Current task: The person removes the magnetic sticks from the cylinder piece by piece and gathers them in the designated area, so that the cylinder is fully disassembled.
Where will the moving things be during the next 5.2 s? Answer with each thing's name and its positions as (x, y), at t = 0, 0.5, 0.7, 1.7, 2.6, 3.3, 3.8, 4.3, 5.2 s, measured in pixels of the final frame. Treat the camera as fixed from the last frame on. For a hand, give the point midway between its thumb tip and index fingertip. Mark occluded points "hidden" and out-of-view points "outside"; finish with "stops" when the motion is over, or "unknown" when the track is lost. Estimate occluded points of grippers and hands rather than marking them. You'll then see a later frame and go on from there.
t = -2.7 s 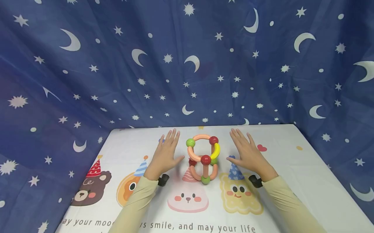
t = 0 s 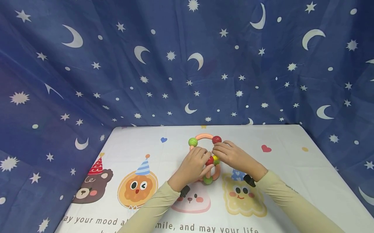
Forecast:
yellow curved magnetic stick: (215, 157) (215, 158) (215, 158) (217, 160) (232, 151) (250, 144) (252, 142) stops
right hand: (215, 155) (216, 154) (216, 155) (216, 160) (234, 154) (254, 147) (254, 145) (257, 147) (252, 145)

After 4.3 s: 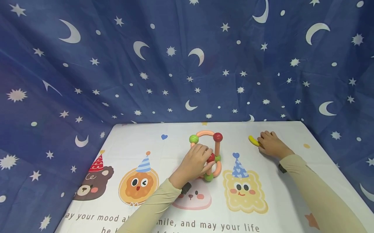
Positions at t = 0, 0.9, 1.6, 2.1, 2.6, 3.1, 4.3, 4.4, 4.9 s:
red magnetic ball: (211, 157) (211, 157) (211, 157) (210, 157) (209, 157) (210, 158) (217, 155) (220, 156) (236, 149)
left hand: (212, 157) (211, 156) (204, 156) stops
right hand: (258, 144) (253, 143) (215, 157) (209, 158) (208, 159) (210, 160) (214, 154) (217, 155) (234, 149)

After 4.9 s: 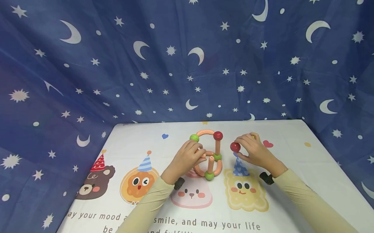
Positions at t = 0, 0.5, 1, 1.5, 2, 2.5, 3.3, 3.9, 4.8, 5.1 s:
red magnetic ball: (235, 147) (231, 145) (224, 138) (207, 126) stops
left hand: (204, 156) (203, 157) (203, 157) (203, 156) (203, 156) (205, 155) (199, 149) (196, 140) stops
right hand: (234, 148) (230, 146) (221, 143) (220, 132) (222, 146) (207, 156) (206, 155) (204, 156) (204, 152) (204, 152)

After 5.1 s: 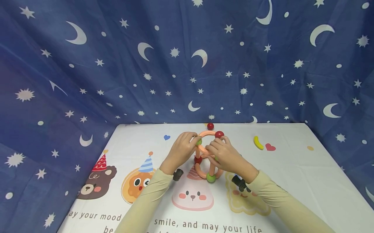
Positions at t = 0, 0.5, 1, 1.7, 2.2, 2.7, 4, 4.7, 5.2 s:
peach curved magnetic stick: (203, 150) (204, 149) (205, 148) (206, 149) (214, 147) (234, 141) (266, 141) stops
right hand: (206, 154) (205, 153) (209, 150) (209, 153) (215, 148) (236, 144) (268, 141) (271, 147) (269, 147)

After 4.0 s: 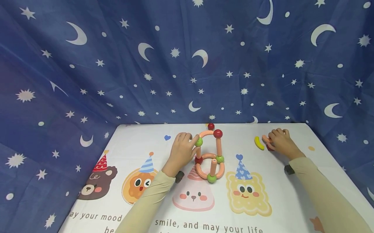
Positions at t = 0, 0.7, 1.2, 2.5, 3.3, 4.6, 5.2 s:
right hand: (269, 141) (272, 147) (270, 147) (210, 135) (212, 134) (214, 140) (218, 142)

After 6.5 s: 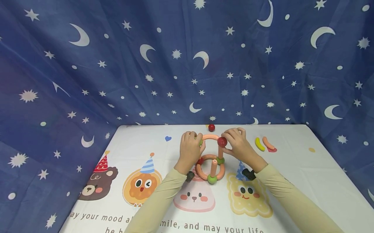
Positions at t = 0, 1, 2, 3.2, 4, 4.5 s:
red magnetic ball: (222, 142) (232, 136) (226, 146) (219, 128) stops
right hand: (221, 143) (231, 137) (223, 148) (227, 137) (219, 138) (214, 141)

